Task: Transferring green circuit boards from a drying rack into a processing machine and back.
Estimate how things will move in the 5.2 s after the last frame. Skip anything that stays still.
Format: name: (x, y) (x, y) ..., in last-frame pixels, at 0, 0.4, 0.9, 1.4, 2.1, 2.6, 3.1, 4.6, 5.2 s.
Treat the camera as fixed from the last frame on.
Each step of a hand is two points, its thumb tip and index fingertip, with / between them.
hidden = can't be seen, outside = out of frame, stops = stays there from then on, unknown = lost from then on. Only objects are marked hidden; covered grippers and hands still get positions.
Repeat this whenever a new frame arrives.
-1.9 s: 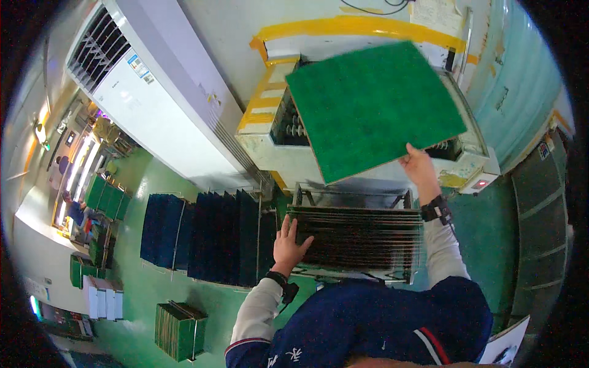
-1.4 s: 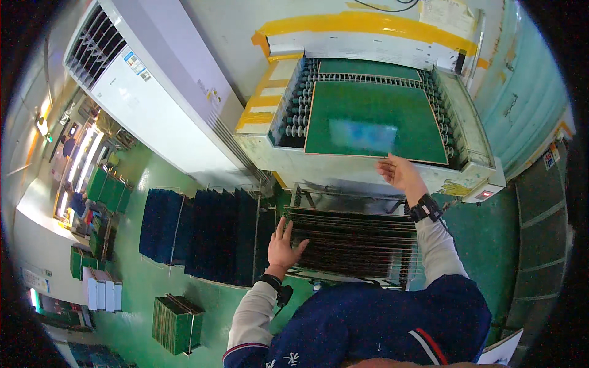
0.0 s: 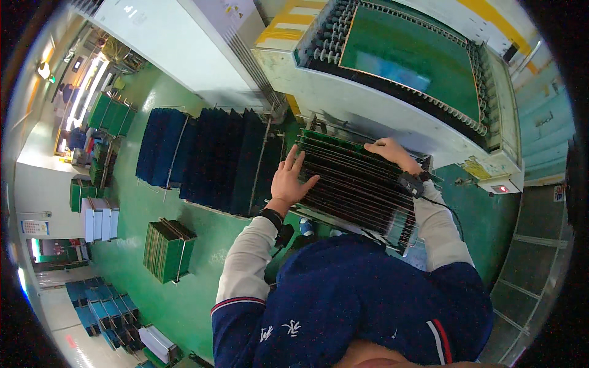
right hand: (364, 147)/(373, 151) (367, 150)/(375, 152) (377, 154)/(385, 154) (381, 151)/(389, 151) (378, 151)/(385, 149) (378, 149)/(387, 151) (380, 148)/(390, 151) (379, 146)/(385, 146) (379, 147)/(384, 146)

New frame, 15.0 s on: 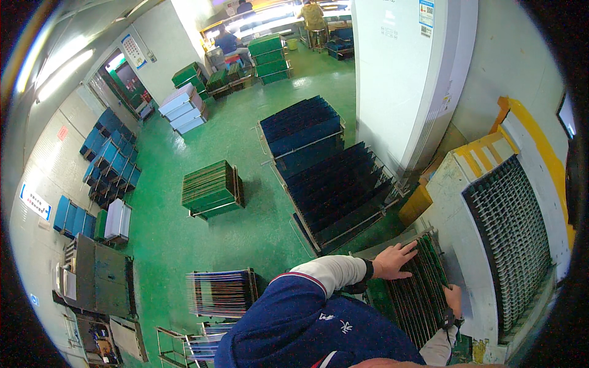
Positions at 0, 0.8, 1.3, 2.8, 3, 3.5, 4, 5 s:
green circuit board: hidden hidden hidden (520, 248) (527, 234) (537, 223) stops
green circuit board: hidden hidden hidden hidden hidden hidden (437, 294) (507, 262)
left hand: (408, 276)/(415, 251) (408, 276)/(415, 250) (408, 277)/(415, 251) (400, 273)/(408, 249) stops
right hand: (444, 287)/(445, 290) (443, 286)/(445, 291) (443, 288)/(446, 291) (516, 270)/(513, 269) (523, 254)/(516, 250) (484, 256)/(476, 259) (433, 285)/(431, 291) (513, 304)/(514, 304)

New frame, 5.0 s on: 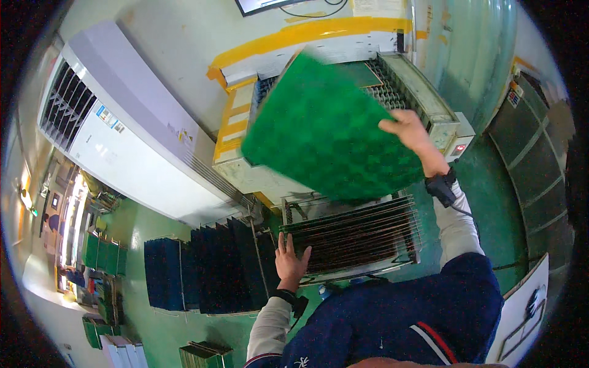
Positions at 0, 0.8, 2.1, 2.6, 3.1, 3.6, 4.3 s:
green circuit board: (331, 133) (345, 128) (342, 125) (338, 107) stops
left hand: (310, 248)/(288, 234) (308, 249)/(287, 236) (303, 250)/(284, 235) (305, 251)/(285, 237) (299, 252)/(283, 236) (297, 255)/(275, 234) (305, 247)/(291, 223)
right hand: (380, 128)/(382, 124) (362, 158)/(360, 161) (355, 152)/(351, 158) (333, 222)/(350, 222) (331, 214)/(349, 216) (319, 217)/(332, 216) (317, 218)/(329, 212)

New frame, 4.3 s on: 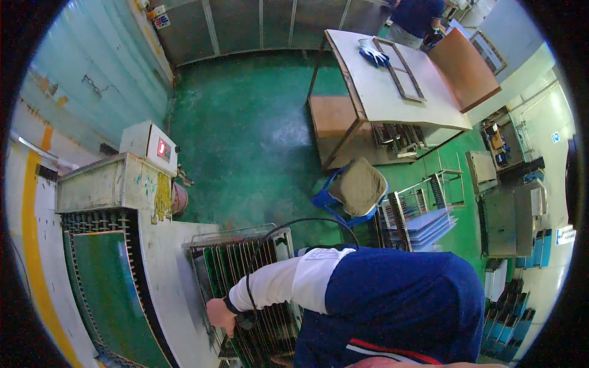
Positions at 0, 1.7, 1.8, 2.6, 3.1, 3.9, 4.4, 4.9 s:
left hand: (268, 347)/(245, 362) (274, 352)/(261, 365) (273, 350)/(259, 364) (267, 347)/(255, 362) (264, 346)/(253, 360) stops
right hand: (236, 336)/(226, 319) (234, 326)/(227, 307) (233, 324)/(228, 305) (225, 314)/(219, 295) (214, 303)/(207, 288) (207, 304)/(200, 288) stops

